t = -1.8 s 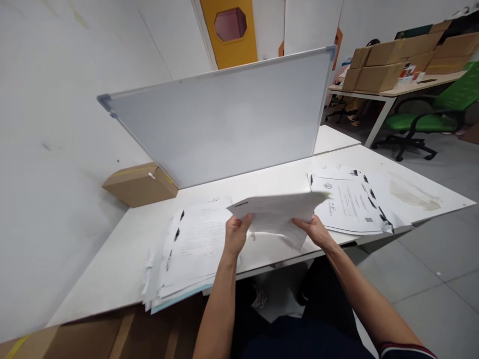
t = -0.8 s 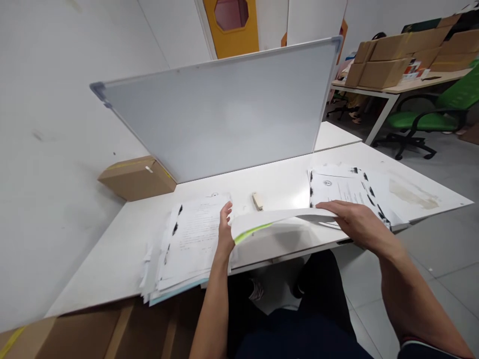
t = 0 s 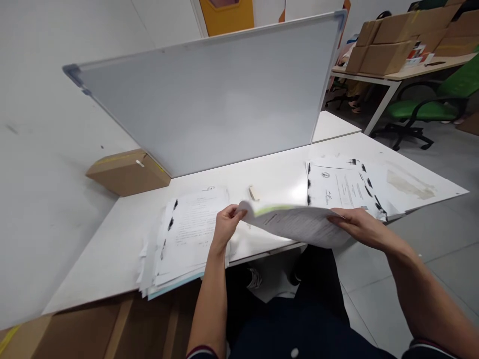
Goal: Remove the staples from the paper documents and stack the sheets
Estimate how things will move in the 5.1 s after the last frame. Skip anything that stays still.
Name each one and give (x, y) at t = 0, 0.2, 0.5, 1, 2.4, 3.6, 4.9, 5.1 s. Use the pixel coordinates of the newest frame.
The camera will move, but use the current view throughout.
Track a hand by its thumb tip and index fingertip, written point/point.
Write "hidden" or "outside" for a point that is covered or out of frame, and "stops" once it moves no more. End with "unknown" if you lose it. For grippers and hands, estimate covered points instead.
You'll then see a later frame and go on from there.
printed document with green mark: (298, 223) (298, 241) (298, 246) (297, 240) (340, 187) stops
handwritten sheet with black edge marks: (192, 229) (192, 229) (192, 229) (192, 229) (192, 229) (203, 230) (277, 230) (279, 228)
second handwritten sheet with black edge marks: hidden hidden hidden hidden hidden (171, 239) (217, 231) (235, 219)
left hand: (245, 213)/(245, 209) (252, 216)/(248, 207) (255, 218)/(252, 207) (252, 211)/(251, 202) (228, 249)/(224, 237) (208, 251)/(214, 255) (227, 243)/(230, 243) (238, 242)/(241, 239)
right hand: (328, 221)/(322, 225) (324, 238)/(320, 246) (324, 250)/(316, 251) (318, 242)/(312, 246) (361, 196)/(365, 194) (255, 242)/(249, 245) (298, 243)/(292, 247) (301, 243)/(294, 247)

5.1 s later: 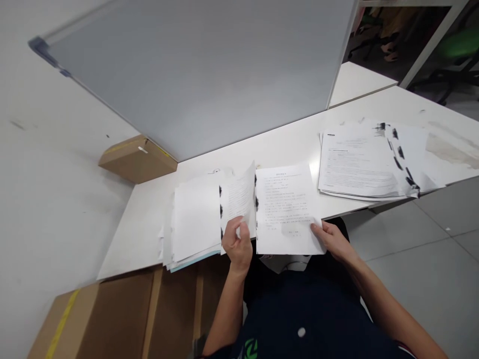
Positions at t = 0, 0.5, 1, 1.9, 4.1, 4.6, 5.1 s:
second handwritten sheet with black edge marks: (238, 203) (283, 210) (292, 218) (277, 183) (300, 209) (303, 225) (305, 221)
left hand: (244, 226)/(246, 223) (308, 251)/(312, 253) (274, 222)/(267, 206) (240, 188)/(237, 177) (247, 199)/(246, 199) (256, 197)/(255, 188) (256, 192)/(257, 181)
right hand: (311, 224)/(304, 227) (309, 223)/(302, 222) (311, 231)/(305, 227) (304, 199)/(296, 193) (343, 201)/(342, 205) (326, 233)/(318, 235) (326, 230)/(318, 231)

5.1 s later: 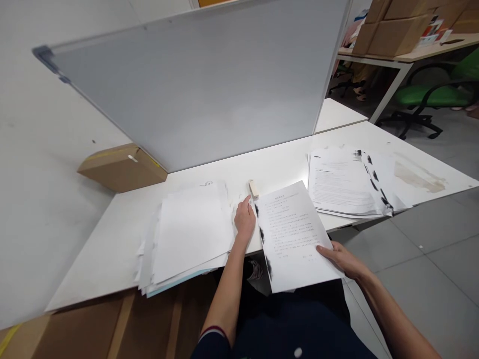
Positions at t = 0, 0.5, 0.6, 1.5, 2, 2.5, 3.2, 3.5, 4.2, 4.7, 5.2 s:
second handwritten sheet with black edge marks: (296, 237) (296, 234) (296, 234) (336, 181) stops
blank white sheet: (191, 230) (191, 230) (191, 230) (191, 230) (191, 230) (191, 230) (187, 228) (186, 230) (224, 232) (278, 229) (277, 228)
left hand: (249, 207)/(250, 196) (249, 207)/(254, 195) (249, 208)/(254, 195) (250, 206)/(249, 193) (242, 234)/(244, 223) (229, 247)/(217, 232) (217, 248)/(218, 245) (212, 243)/(209, 255) (260, 261)/(263, 263) (227, 251)/(222, 240) (231, 249)/(222, 236)
right hand: (316, 246)/(309, 248) (315, 243)/(308, 245) (315, 243)/(308, 245) (351, 202)/(349, 202) (367, 189)/(387, 179) (282, 229)/(277, 223) (279, 236)/(273, 233) (278, 236)/(273, 233) (268, 234)/(259, 240) (301, 230)/(300, 225) (302, 230)/(301, 225)

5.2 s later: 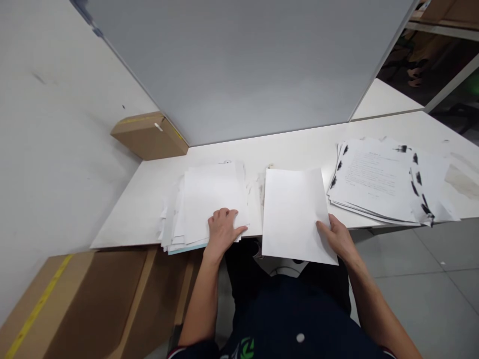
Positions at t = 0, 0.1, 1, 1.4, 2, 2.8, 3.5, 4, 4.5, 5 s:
blank white sheet: (296, 215) (297, 215) (299, 216) (327, 203) hidden hidden hidden hidden hidden hidden
blank white sheet: (211, 199) (211, 199) (244, 200) (296, 213) (303, 216) (300, 181) (299, 210) (309, 211) (315, 236) (322, 229)
left hand: (244, 227)/(237, 214) (243, 225)/(237, 213) (252, 217)/(250, 222) (312, 251)/(316, 253) (264, 199)/(256, 193) (265, 186)/(264, 181) (262, 212)/(257, 198) (251, 193)/(249, 190) (271, 205)/(264, 192) (271, 198)/(268, 186)
right hand: (319, 222)/(317, 217) (319, 222)/(317, 217) (321, 222)/(316, 218) (326, 219)/(320, 226) (321, 222)/(314, 215) (317, 200)/(311, 190) (364, 199)/(345, 202) (350, 217)/(349, 222) (331, 235)/(325, 236) (338, 227)/(330, 228)

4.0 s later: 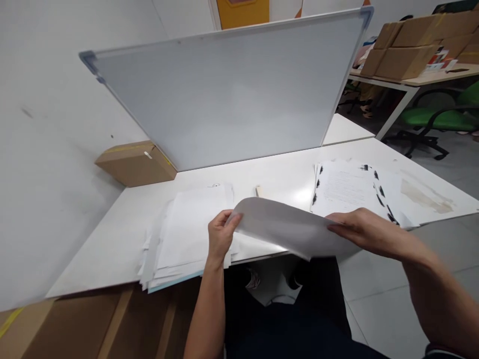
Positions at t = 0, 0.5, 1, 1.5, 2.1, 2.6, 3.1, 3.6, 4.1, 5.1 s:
blank white sheet: (290, 226) (302, 253) (306, 245) (308, 242) (305, 238) (346, 187) (348, 194) stops
blank white sheet: (189, 228) (189, 228) (189, 228) (189, 228) (189, 228) (189, 228) (189, 228) (189, 228) (206, 222) (285, 226)
left hand: (240, 215)/(239, 211) (261, 225)/(253, 213) (261, 218)/(257, 207) (260, 211)/(257, 200) (261, 209)/(261, 199) (260, 211)/(252, 199) (228, 247)/(224, 232) (225, 248)/(221, 237) (218, 241)/(219, 245) (225, 252)/(222, 240)
right hand: (329, 230)/(329, 235) (319, 250)/(314, 252) (324, 242)/(318, 244) (324, 237)/(317, 236) (324, 235)/(316, 232) (367, 199)/(368, 200) (354, 201)/(355, 194) (291, 231)/(288, 225) (274, 239)/(271, 237) (304, 239)/(301, 235)

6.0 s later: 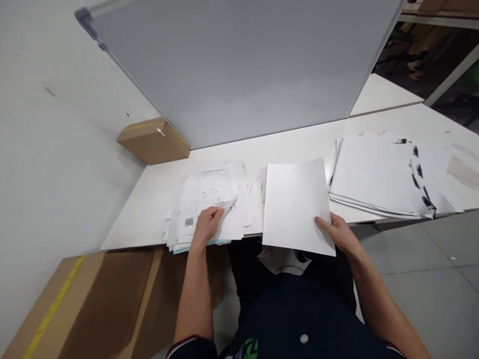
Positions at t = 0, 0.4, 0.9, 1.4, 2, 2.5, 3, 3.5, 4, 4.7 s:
blank white sheet: (297, 206) (296, 207) (322, 195) (323, 191) hidden hidden hidden hidden hidden hidden
printed form with stamp and QR code: (207, 199) (221, 199) (286, 207) (288, 212) (285, 169) (288, 174) (290, 174) (295, 196) (307, 202) (313, 229)
left hand: (224, 210)/(221, 217) (228, 209)/(227, 213) (306, 245)/(311, 245) (264, 199)/(250, 191) (255, 179)/(254, 170) (264, 185)/(261, 174) (264, 186)/(264, 180) (260, 199)/(248, 181) (258, 195)/(259, 193) (263, 193)/(261, 184)
right hand: (316, 218)/(313, 215) (315, 217)/(312, 215) (317, 216)/(311, 216) (317, 223)/(312, 216) (320, 195)/(315, 188) (311, 196)/(305, 190) (307, 198)/(302, 194) unknown

